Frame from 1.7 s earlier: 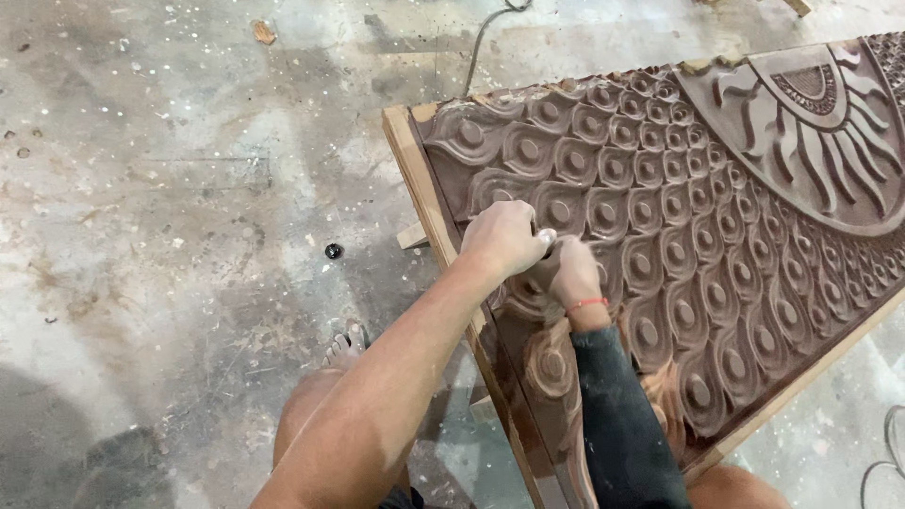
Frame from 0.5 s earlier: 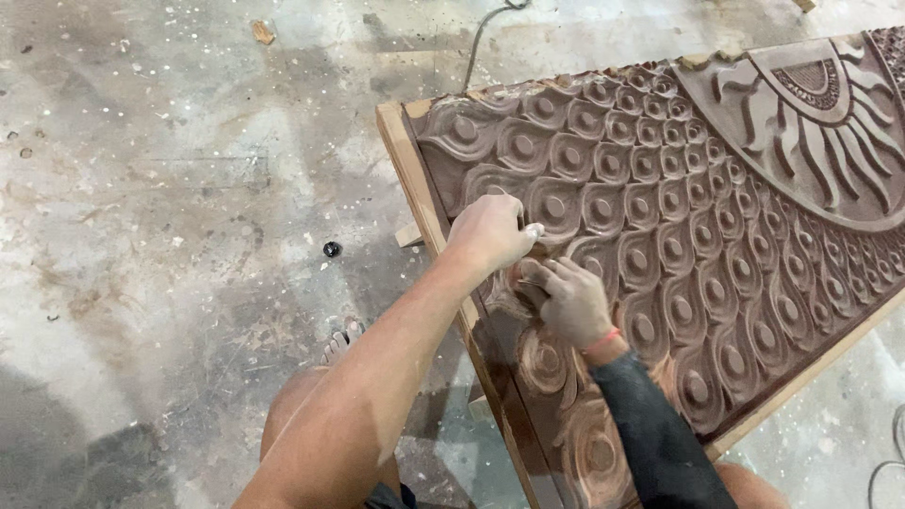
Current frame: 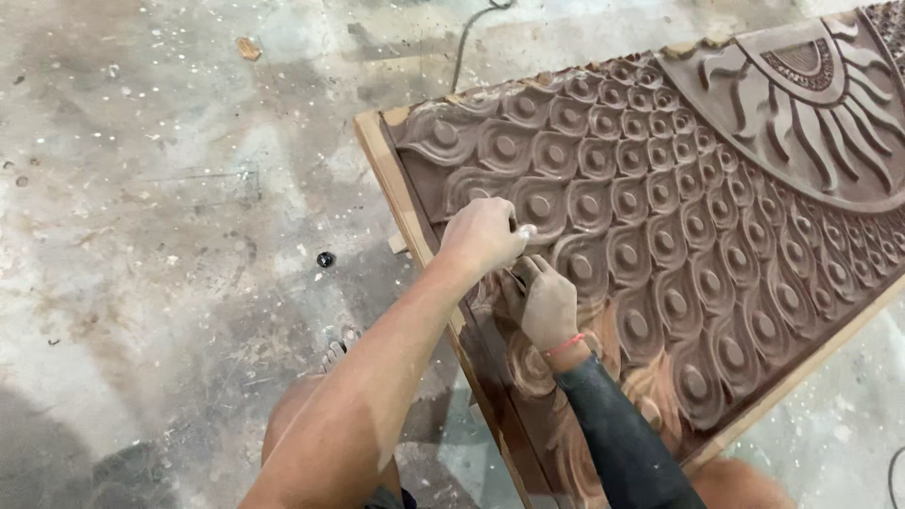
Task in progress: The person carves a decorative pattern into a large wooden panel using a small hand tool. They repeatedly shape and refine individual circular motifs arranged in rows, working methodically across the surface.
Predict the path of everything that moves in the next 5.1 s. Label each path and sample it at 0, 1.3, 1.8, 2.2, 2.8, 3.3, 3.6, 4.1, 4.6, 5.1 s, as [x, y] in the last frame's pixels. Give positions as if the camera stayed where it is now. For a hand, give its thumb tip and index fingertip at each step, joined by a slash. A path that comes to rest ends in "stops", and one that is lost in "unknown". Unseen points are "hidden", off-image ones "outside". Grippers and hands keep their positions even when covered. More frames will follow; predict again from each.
small folded piece of sandpaper: [518, 273] hidden [590, 284] [515, 302] [529, 294] [519, 285] [520, 279] [517, 283] [521, 298] [519, 261]
left hand: [533, 234]/[506, 235] [529, 247]/[504, 246] [590, 276]/[581, 270] [516, 303]/[516, 292] [534, 294]/[523, 290] [525, 284]/[514, 282] [524, 282]/[513, 287] [523, 277]/[513, 279] [525, 304]/[511, 298] [525, 267]/[516, 259]
right hand: [506, 282]/[512, 268] [537, 298]/[525, 288] [602, 309]/[595, 290] [735, 329]/[734, 309] [754, 358]/[740, 337] [755, 364]/[737, 344] [743, 367]/[726, 350] [724, 369]/[705, 352] [716, 375]/[696, 360] [716, 378]/[693, 361]

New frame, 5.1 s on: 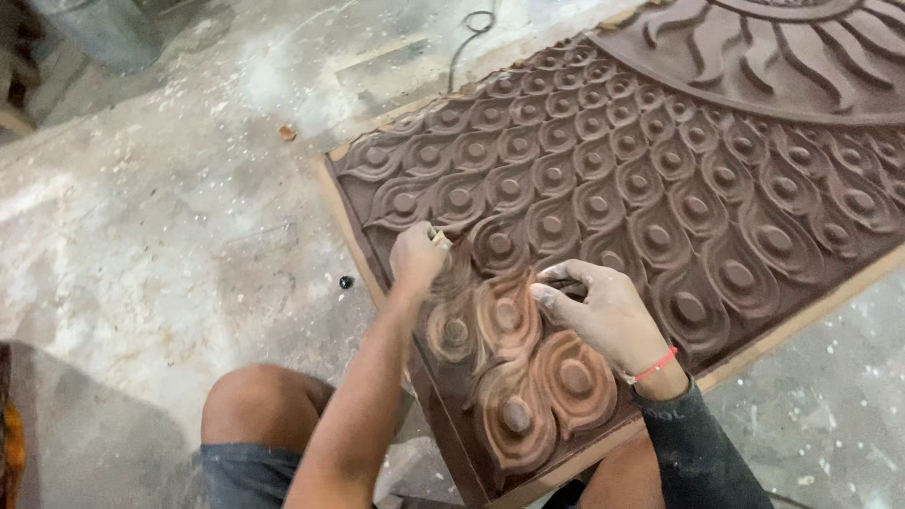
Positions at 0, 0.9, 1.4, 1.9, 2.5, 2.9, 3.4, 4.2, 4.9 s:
small folded piece of sandpaper: [438, 236] [431, 255] [431, 254] [439, 255] [441, 265] [443, 266] [456, 264] [479, 259] [421, 243]
left hand: [443, 240]/[437, 235] [420, 257]/[435, 252] [420, 262]/[434, 256] [431, 265]/[444, 257] [430, 268]/[444, 260] [434, 272]/[444, 263] [415, 273]/[426, 261] [352, 155]/[361, 177] [354, 139]/[355, 151]
right hand: [537, 290]/[536, 283] [526, 300]/[535, 286] [522, 309]/[536, 294] [519, 317]/[530, 300] [516, 326]/[528, 304] [520, 329]/[529, 303] [550, 275]/[560, 258] [483, 263]/[484, 265] [418, 240]/[441, 242]

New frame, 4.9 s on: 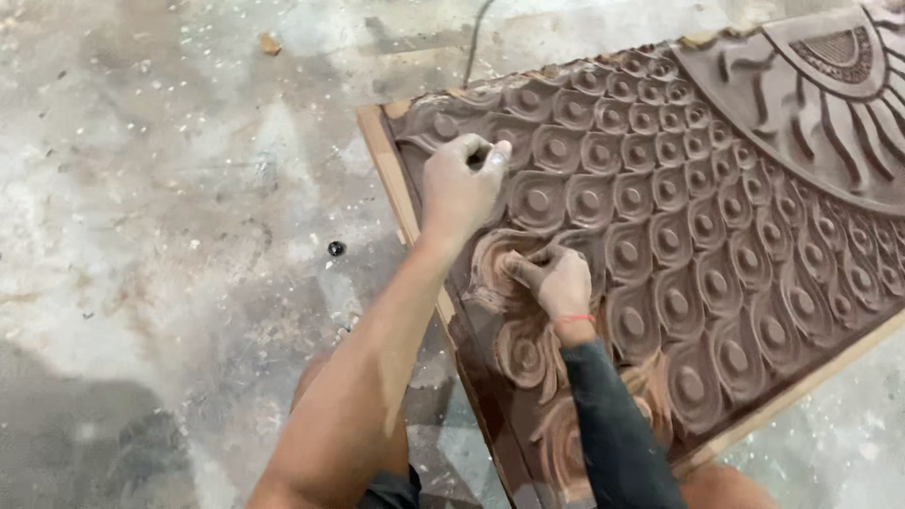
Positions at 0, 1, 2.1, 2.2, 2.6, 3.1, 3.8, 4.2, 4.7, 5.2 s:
small folded piece of sandpaper: [508, 262] [526, 260] [491, 291] [491, 275] [493, 251] [489, 282] [499, 270] [507, 257] [517, 242] [540, 234]
left hand: [505, 145]/[492, 155] [494, 164]/[481, 180] [489, 166]/[477, 179] [489, 169]/[480, 184] [492, 170]/[477, 186] [503, 177]/[489, 188] [515, 191]/[498, 201] stops
right hand: [509, 260]/[528, 263] [522, 261]/[553, 263] [486, 285]/[504, 281] [486, 267]/[507, 264] [490, 261]/[507, 257] [489, 271]/[512, 258] [498, 273]/[513, 263] [501, 249]/[522, 237] [519, 233]/[537, 241] [533, 232]/[553, 241]

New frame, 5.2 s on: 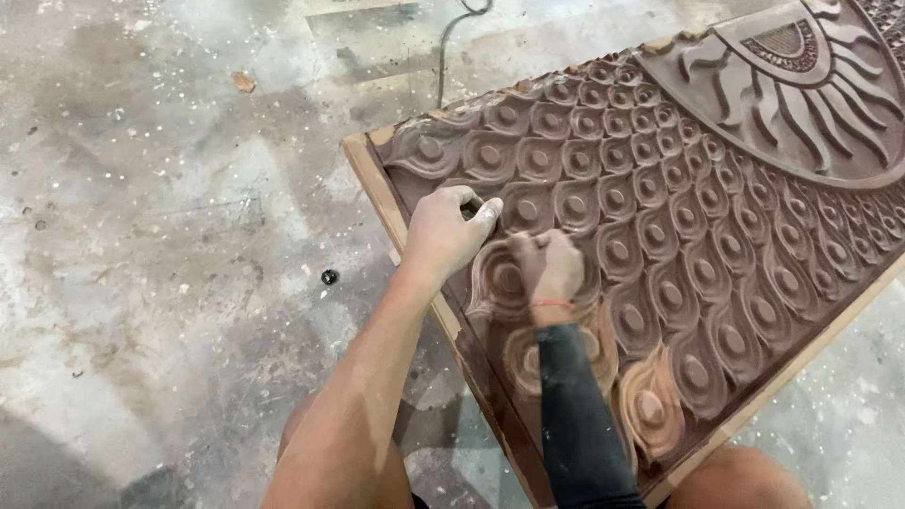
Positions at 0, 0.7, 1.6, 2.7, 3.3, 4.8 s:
small folded piece of sandpaper: [519, 240] [545, 240] [561, 209] [565, 190] [554, 219] [604, 303]
left hand: [498, 203]/[481, 213] [504, 207]/[487, 216] [506, 210]/[484, 223] [514, 213]/[492, 219] [517, 213]/[494, 217] [494, 205]/[474, 209]
right hand: [512, 239]/[532, 247] [541, 238]/[557, 240] [558, 204]/[578, 214] [565, 181]/[584, 193] [547, 211]/[569, 218] [601, 303]/[607, 296]

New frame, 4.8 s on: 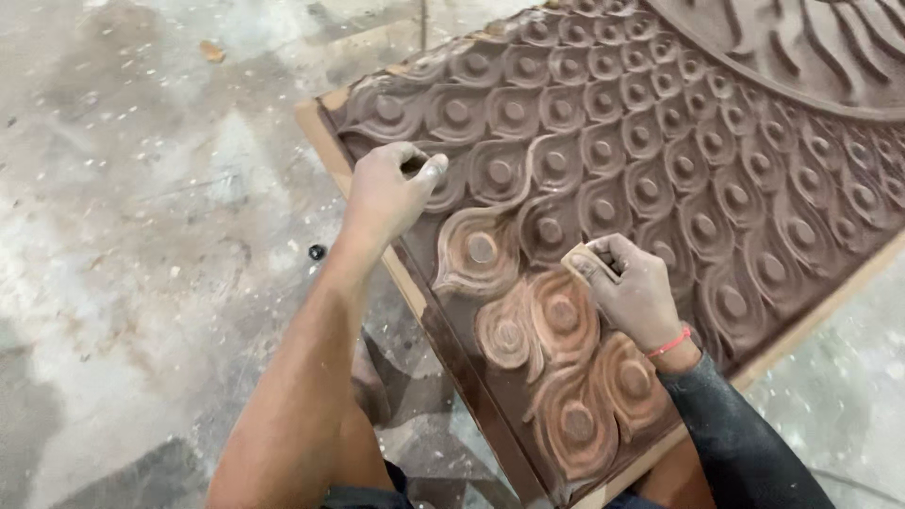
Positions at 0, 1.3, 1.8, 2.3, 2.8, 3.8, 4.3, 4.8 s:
small folded piece of sandpaper: [578, 259] [493, 283] [475, 283] [469, 282] [442, 268] [466, 244] [457, 236] [459, 256]
left hand: [444, 158]/[427, 164] [457, 176]/[440, 178] [455, 173]/[439, 175] [458, 164]/[438, 170] [465, 166]/[445, 174] [459, 163]/[441, 168] stops
right hand: [575, 259]/[583, 251] [498, 301]/[488, 290] [497, 307]/[483, 295] [480, 296]/[464, 289] [467, 276]/[447, 263] [461, 237]/[470, 229] [455, 240]/[464, 235] [449, 242]/[462, 236]

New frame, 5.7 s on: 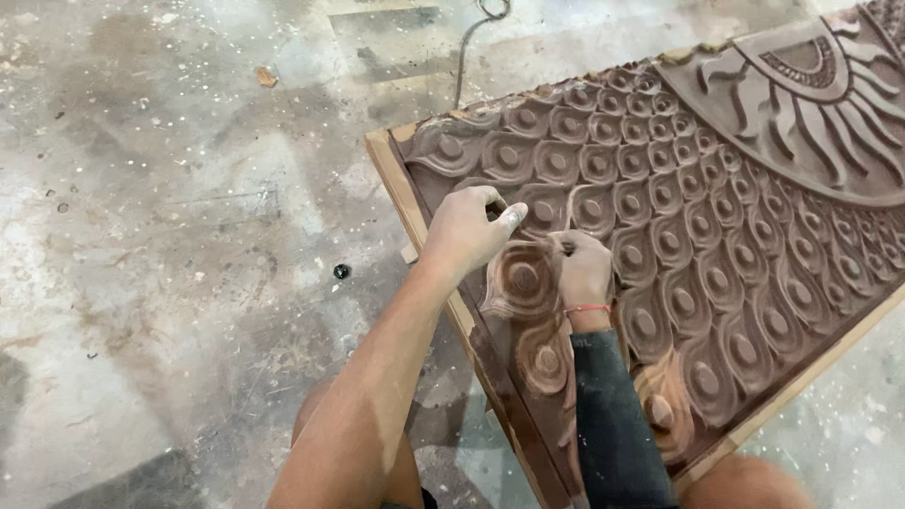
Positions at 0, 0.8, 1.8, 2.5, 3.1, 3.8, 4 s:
left hand: [521, 211]/[499, 215] [521, 208]/[502, 211] [532, 214]/[509, 217] [538, 217]/[515, 218] [550, 222]/[532, 222] [553, 229]/[532, 229] [554, 231]/[529, 233]
right hand: [543, 243]/[549, 239] [524, 246]/[523, 243] [544, 245]/[545, 242] [574, 249]/[559, 243] [565, 266]/[544, 256] [562, 293]/[561, 295] [560, 301]/[542, 291]

